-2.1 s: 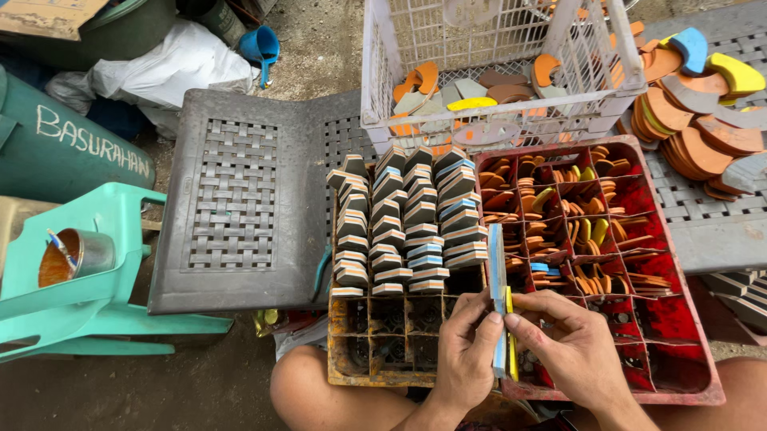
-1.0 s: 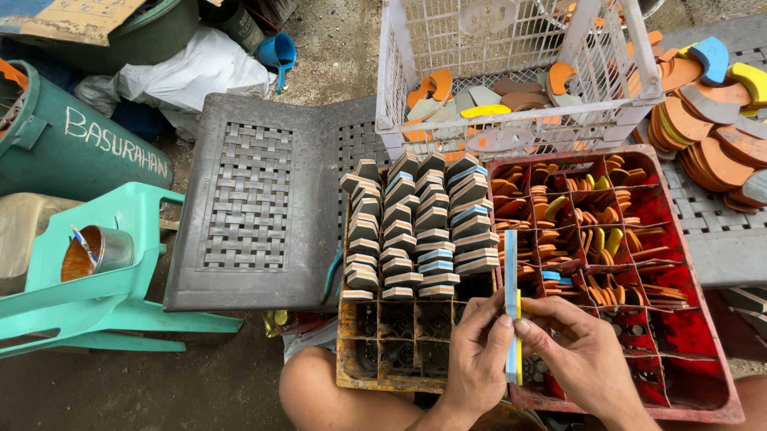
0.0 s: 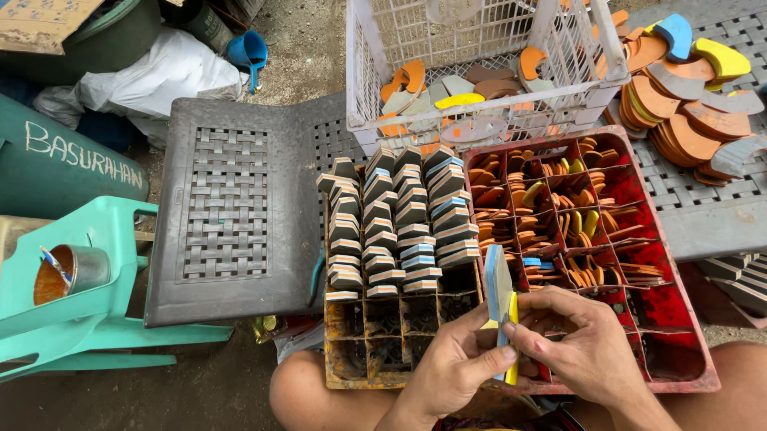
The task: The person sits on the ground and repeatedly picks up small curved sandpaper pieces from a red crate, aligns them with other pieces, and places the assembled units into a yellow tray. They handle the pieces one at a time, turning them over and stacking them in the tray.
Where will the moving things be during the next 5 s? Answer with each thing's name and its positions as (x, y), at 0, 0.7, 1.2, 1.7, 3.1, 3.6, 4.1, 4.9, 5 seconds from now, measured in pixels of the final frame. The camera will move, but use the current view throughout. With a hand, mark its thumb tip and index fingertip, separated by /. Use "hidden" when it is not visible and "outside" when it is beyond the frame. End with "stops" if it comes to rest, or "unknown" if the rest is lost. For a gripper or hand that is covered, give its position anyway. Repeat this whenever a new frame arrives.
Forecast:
grey foam piece with blue edge: (499, 297) (513, 277) (527, 278) (530, 280) (508, 289) (514, 295) (524, 313) (423, 282) (435, 283)
yellow curved piece: (513, 340) (524, 334) (525, 334) (525, 337) (506, 346) (514, 348) (518, 360) hidden hidden
yellow curved piece: hidden (506, 315) (506, 313) (503, 320) hidden (492, 324) (482, 327) (478, 338) (493, 331)
left hand: (509, 350)/(520, 307) (508, 341)/(509, 331) (540, 382)/(520, 333) (532, 375)/(510, 321) (506, 331)/(478, 303) (505, 348)/(489, 318) (498, 353)/(517, 369) (408, 362)/(423, 313) (409, 350)/(423, 314)
right hand: (507, 327)/(515, 308) (531, 309)/(533, 309) (550, 311)/(552, 303) (548, 322)/(552, 308) (506, 312)/(500, 289) (524, 317)/(501, 299) (532, 335)/(512, 325) (498, 333)/(517, 330) (504, 328)/(497, 320)

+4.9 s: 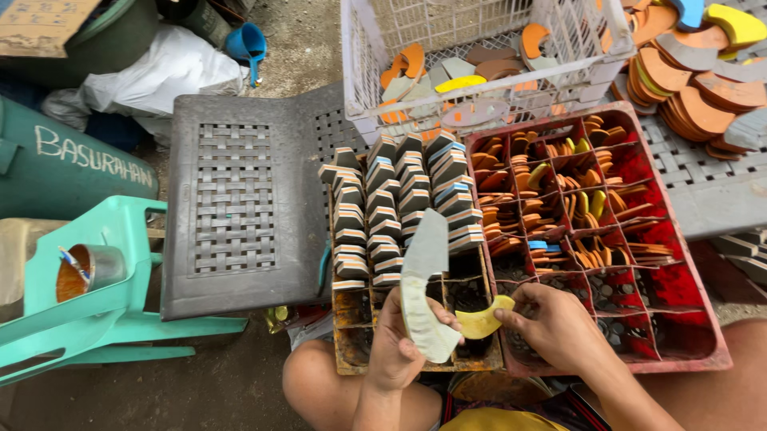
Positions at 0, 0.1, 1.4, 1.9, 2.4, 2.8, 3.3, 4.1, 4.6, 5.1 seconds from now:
grey foam piece with blue edge: (421, 269) (433, 270) (476, 262) (483, 263) (485, 264) (485, 264) (486, 266) (483, 264) (473, 259) (464, 255)
yellow curved piece: hidden hidden (476, 306) (479, 305) (483, 306) (483, 306) (484, 306) (477, 300) (457, 291) (453, 287)
yellow curved piece: (482, 322) (494, 314) (499, 312) (503, 311) (499, 305) (497, 304) (499, 304) (493, 300) (476, 299) (477, 301)
left hand: (408, 349)/(423, 301) (409, 337)/(423, 302) (501, 333)/(471, 300) (505, 330)/(480, 296) (511, 337)/(483, 298) (513, 339)/(482, 299) (513, 338)/(483, 298) (497, 329)/(473, 289) (465, 304)/(455, 275) (475, 316)/(452, 279)
right hand: (501, 316)/(521, 312) (506, 310)/(499, 303) (500, 306)/(503, 298) (510, 313)/(506, 287) (506, 314)/(504, 286) (504, 315)/(500, 287) (505, 311)/(502, 286) (501, 306)/(499, 286) (504, 351)/(491, 322) (498, 356)/(499, 315)

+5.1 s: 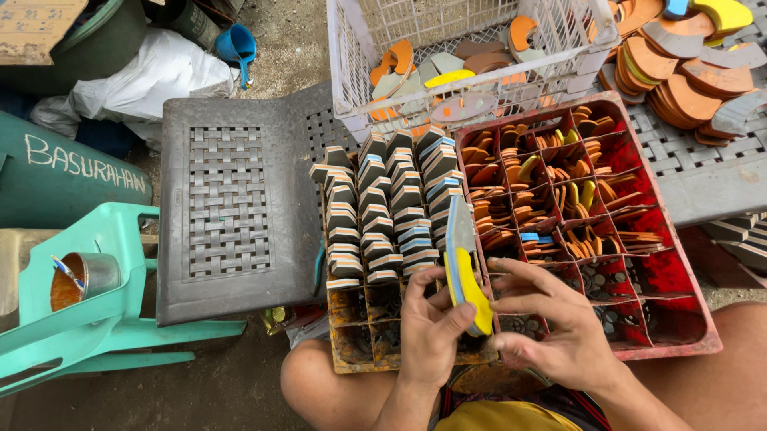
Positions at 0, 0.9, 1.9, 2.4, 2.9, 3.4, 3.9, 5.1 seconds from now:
grey foam piece with blue edge: (458, 245) (483, 257) (471, 249) (507, 254) (506, 267) (502, 267) (504, 268) (521, 293)
yellow curved piece: (448, 278) (476, 297) hidden hidden (497, 303) (494, 297) (495, 297) (511, 329)
yellow curved piece: (472, 291) (492, 297) (456, 288) (474, 305) (511, 311) (510, 312) (512, 315) (526, 336)
left hand: (471, 305)/(448, 270) (495, 327)/(474, 289) (428, 277)/(450, 271) (449, 295)/(481, 276) (488, 301)/(519, 305) (502, 307)/(524, 304) (501, 308)/(522, 303) (474, 281)/(537, 308)
right hand: (495, 344)/(494, 303) (493, 306)/(494, 266) (499, 308)/(493, 269) (533, 295)/(512, 259) (510, 282)/(494, 272) (494, 285)/(486, 269) (493, 285)/(486, 271) (566, 263)/(497, 280)

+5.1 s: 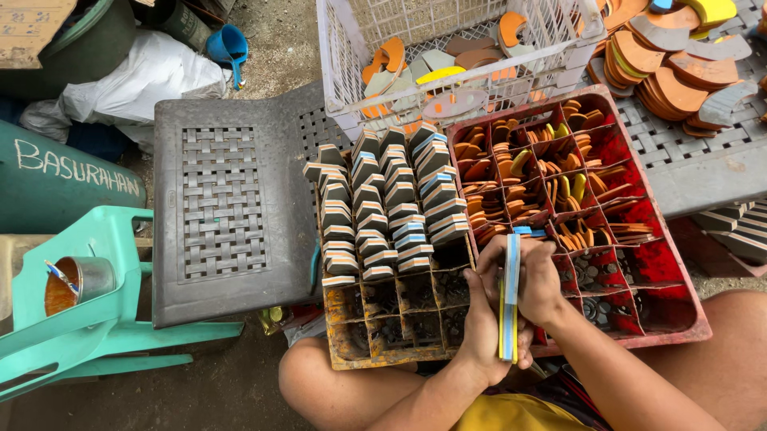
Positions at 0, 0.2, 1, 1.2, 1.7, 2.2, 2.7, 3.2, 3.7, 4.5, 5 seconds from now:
grey foam piece with blue edge: (511, 287) (499, 294) outside outside (426, 57) stops
yellow curved piece: (501, 323) (498, 333) (498, 25) outside (407, 47) stops
grey foam piece with orange-striped edge: (413, 265) (413, 265) (413, 265) (413, 265) (413, 265) (413, 265) (413, 265) (413, 265) hidden hidden (442, 269)
orange curved piece: hidden hidden hidden hidden hidden hidden hidden hidden (495, 237) (549, 262) (535, 275)
left hand: (464, 276)/(527, 301) (467, 272)/(511, 319) (497, 304)/(495, 316) (483, 303)/(483, 315) (483, 313)/(484, 326) (484, 318)/(484, 331) (418, 303)/(416, 302) (415, 282)/(399, 261) (455, 243)/(443, 236) (465, 239)/(458, 232) (428, 222)/(448, 221)
right hand: (552, 255)/(486, 275) (521, 271)/(476, 277) outside outside outside (556, 238)/(552, 224) (500, 241)/(502, 224) (499, 244)/(499, 231) (519, 240)/(519, 230) (588, 225)/(582, 222) (553, 228)/(540, 243)

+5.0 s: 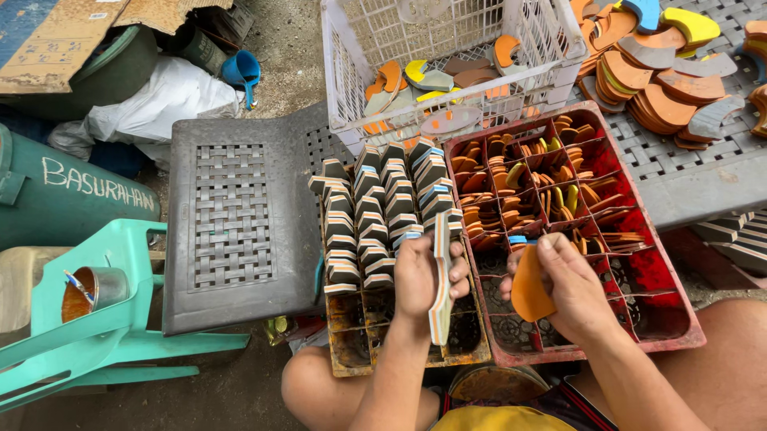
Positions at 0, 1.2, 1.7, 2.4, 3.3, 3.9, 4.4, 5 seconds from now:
grey foam piece with orange-striped edge: (441, 278) (459, 272) (466, 278) (469, 281) (486, 265) (474, 259) (476, 265) (480, 279)
orange curved piece: (530, 285) (487, 303) (479, 307) (479, 309) (496, 287) (488, 286) (492, 295) (495, 302)
left hand: (427, 232)/(446, 232) (448, 266)/(455, 223) (454, 271)/(459, 226) (458, 273)/(464, 225) (495, 301)/(511, 294) (480, 293)/(503, 294) (486, 302)/(513, 301) (495, 313)/(511, 307)
right hand: (546, 240)/(534, 254) (478, 297)/(487, 277) (475, 298)/(483, 279) (473, 298)/(476, 282) (489, 282)/(494, 264) (491, 329)/(483, 241) (495, 334)/(487, 249) (492, 292)/(491, 263)

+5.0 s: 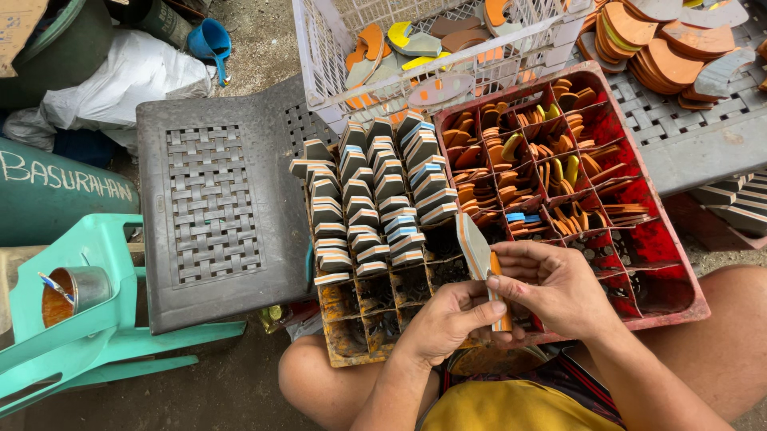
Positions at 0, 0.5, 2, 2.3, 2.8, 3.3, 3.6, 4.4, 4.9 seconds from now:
grey foam piece with orange-striped edge: (482, 266) (480, 263) (521, 229) (479, 230) (499, 247) (497, 255) (499, 268) (616, 201) (670, 169)
orange curved piece: (500, 291) (494, 295) (513, 265) (492, 265) (499, 283) (506, 301) (501, 310) hidden hidden
left hand: (501, 304)/(517, 295) (491, 306)/(512, 300) (514, 303)/(486, 257) (467, 269)/(488, 261) (476, 288)/(497, 294) (475, 291)/(503, 299) (477, 309)/(509, 320) (499, 244)/(489, 227) (506, 236)/(502, 236)
right hand: (497, 280)/(492, 248) (493, 281)/(492, 251) (517, 249)/(527, 244) (522, 269)/(516, 260) (499, 273)/(490, 248) (493, 277)/(486, 259) (509, 279)/(488, 254) (598, 222)/(577, 190) (647, 184)/(620, 150)

